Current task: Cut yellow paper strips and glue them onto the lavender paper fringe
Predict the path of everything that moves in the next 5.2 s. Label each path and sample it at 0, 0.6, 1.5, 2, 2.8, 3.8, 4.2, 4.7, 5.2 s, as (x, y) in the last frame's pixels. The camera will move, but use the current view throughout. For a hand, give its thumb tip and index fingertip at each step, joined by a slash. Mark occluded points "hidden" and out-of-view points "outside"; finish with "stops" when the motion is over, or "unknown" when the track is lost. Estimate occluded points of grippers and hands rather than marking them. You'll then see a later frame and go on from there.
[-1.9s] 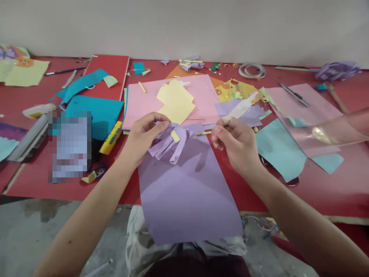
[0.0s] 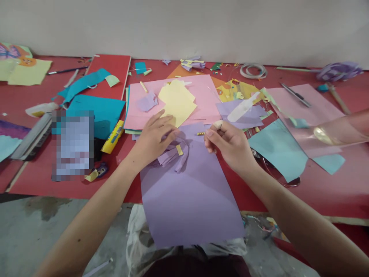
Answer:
notched yellow paper sheet: (177, 102) (176, 97) (198, 125) (201, 123) (206, 102) (207, 100) (205, 100) (200, 107) (197, 106)
thin wire: (195, 134) (191, 119) hidden hidden hidden hidden hidden hidden hidden
left hand: (176, 130)/(178, 133) (170, 126)/(176, 120) (173, 132)/(178, 135) (181, 147)/(185, 135) (178, 130)/(175, 127) (177, 132)/(178, 123) (177, 129)/(173, 112) (184, 138)/(189, 131) (184, 134)/(183, 128)
right hand: (203, 129)/(211, 139) (215, 117)/(213, 125) (211, 128)/(227, 97) (220, 120)/(224, 108) (209, 134)/(213, 124) (207, 129)/(215, 129) (207, 130)/(215, 124) (203, 131)/(211, 129) (202, 132)/(210, 124)

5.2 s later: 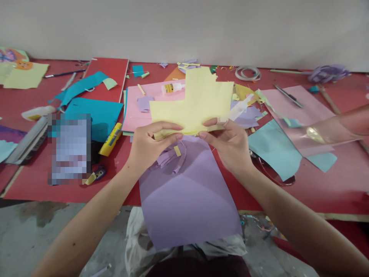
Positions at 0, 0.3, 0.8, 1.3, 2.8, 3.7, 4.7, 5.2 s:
notched yellow paper sheet: (194, 108) (194, 110) (197, 108) (198, 108) (198, 110) (197, 114) (196, 118) (197, 117)
left hand: (182, 135)/(181, 129) (184, 137)/(182, 132) (182, 131)/(183, 124) (185, 140)/(184, 129) (187, 137)/(190, 132) (182, 136)/(185, 131) (185, 148)/(185, 143) (191, 145)/(186, 139)
right hand: (199, 133)/(206, 125) (195, 134)/(204, 125) (202, 128)/(208, 120) (202, 127)/(207, 123) (196, 132)/(200, 125) (202, 128)/(202, 123) (193, 138)/(197, 130) (189, 143)/(196, 131)

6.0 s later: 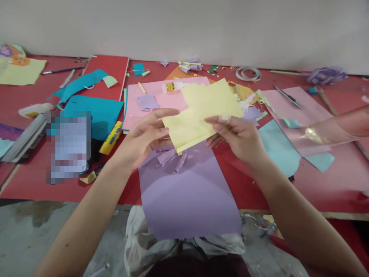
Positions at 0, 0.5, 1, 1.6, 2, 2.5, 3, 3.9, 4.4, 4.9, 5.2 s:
notched yellow paper sheet: (202, 114) (171, 90) (198, 167) (179, 172) (179, 172) (174, 177) (175, 179) (180, 176) (182, 183) (184, 157) (183, 163)
left hand: (173, 129)/(179, 115) (189, 151)/(190, 113) (141, 104)/(130, 98) (189, 150)/(188, 150) (188, 150)/(189, 150) (190, 151)/(189, 152) (187, 151)/(188, 153) (190, 150)/(186, 154) (191, 156)/(186, 160) (182, 132)/(174, 141) (184, 135)/(175, 143)
right hand: (212, 125)/(204, 120) (210, 127)/(209, 107) (220, 121)/(212, 125) (195, 147)/(194, 142) (195, 145)/(202, 150) (192, 147)/(200, 155) (190, 152)/(191, 152) (197, 145)/(204, 151) (200, 144)/(211, 154) (275, 166)/(268, 158) (277, 166)/(270, 150)

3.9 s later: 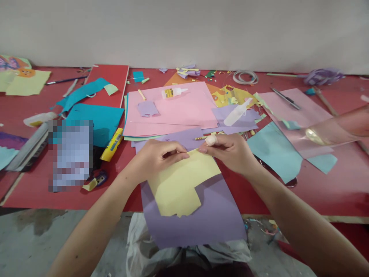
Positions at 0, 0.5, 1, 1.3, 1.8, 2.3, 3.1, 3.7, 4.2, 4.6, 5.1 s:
notched yellow paper sheet: (180, 182) (183, 188) (183, 162) (183, 168) (184, 173) (185, 169) (182, 247) (186, 224) (189, 224) (191, 207) (165, 167)
red-handled scissors: (262, 163) (262, 163) (262, 163) (262, 163) (265, 163) (330, 172) (268, 198) (261, 193) (268, 206) (289, 231) outside
light blue paper sheet: (277, 151) (277, 151) (277, 151) (280, 148) (299, 136) (294, 158) stops
left hand: (190, 154)/(186, 159) (191, 161)/(186, 165) (180, 138)/(173, 146) (183, 141)/(175, 149) (182, 142)/(178, 149) (178, 139)/(181, 136) (208, 196)/(212, 198) (170, 187)/(176, 182) (169, 185)/(177, 180) outside/(205, 215) (187, 207)/(177, 172)
right hand: (196, 150)/(204, 156) (199, 149)/(210, 158) (276, 168)/(269, 161) (278, 169)/(270, 153) (278, 172)/(281, 167) (279, 167)/(284, 160) (215, 195)/(229, 171) (226, 187)/(228, 171) (229, 192)/(232, 176) (236, 211)/(241, 192) outside/(217, 227)

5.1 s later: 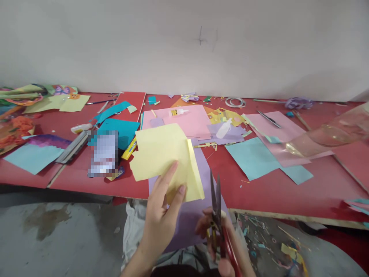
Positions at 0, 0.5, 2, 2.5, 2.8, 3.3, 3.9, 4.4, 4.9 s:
notched yellow paper sheet: (168, 160) (177, 156) (175, 158) (171, 159) (174, 159) (173, 159) (177, 162) stops
red-handled scissors: (219, 227) (211, 229) (211, 226) (210, 229) (210, 226) (212, 226) stops
left hand: (182, 187)/(176, 165) (189, 182)/(188, 161) (189, 185)/(182, 160) (186, 182)/(174, 157) (189, 186)/(181, 161) (187, 182)/(176, 158) (190, 186)/(181, 159) (190, 185)/(180, 158) (190, 188)/(179, 158)
right hand: (227, 267)/(206, 211) (212, 233)/(191, 226) (228, 272)/(191, 221) (216, 245)/(189, 223) (234, 274)/(192, 221) (233, 274)/(192, 220) (221, 262)/(190, 219) (227, 267)/(192, 218) (226, 265)/(190, 219)

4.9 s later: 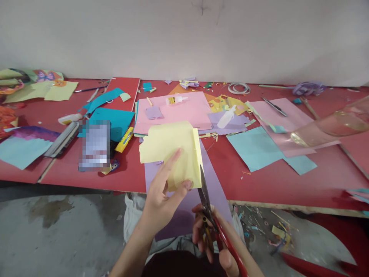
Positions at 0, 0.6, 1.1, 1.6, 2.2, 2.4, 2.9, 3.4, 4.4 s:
notched yellow paper sheet: (173, 154) (173, 153) (174, 154) (176, 154) (178, 155) (179, 156) (181, 157) stops
red-handled scissors: (211, 216) (211, 215) (210, 216) (209, 212) (209, 210) (210, 209) (210, 204) (211, 199) (210, 194)
left hand: (189, 182)/(177, 150) (189, 182)/(178, 151) (190, 179)/(174, 147) (194, 181)/(180, 148) (194, 182)/(179, 148) (195, 183)/(182, 149) (196, 181)/(186, 150) (197, 181)/(187, 152) (199, 184)/(195, 160)
right hand: (226, 261)/(189, 211) (224, 256)/(192, 212) (216, 241)/(192, 212) (217, 231)/(195, 213) (207, 221)/(195, 211) (215, 229)/(196, 211) (206, 212)/(192, 206) (206, 206)/(195, 201) (207, 198)/(193, 194)

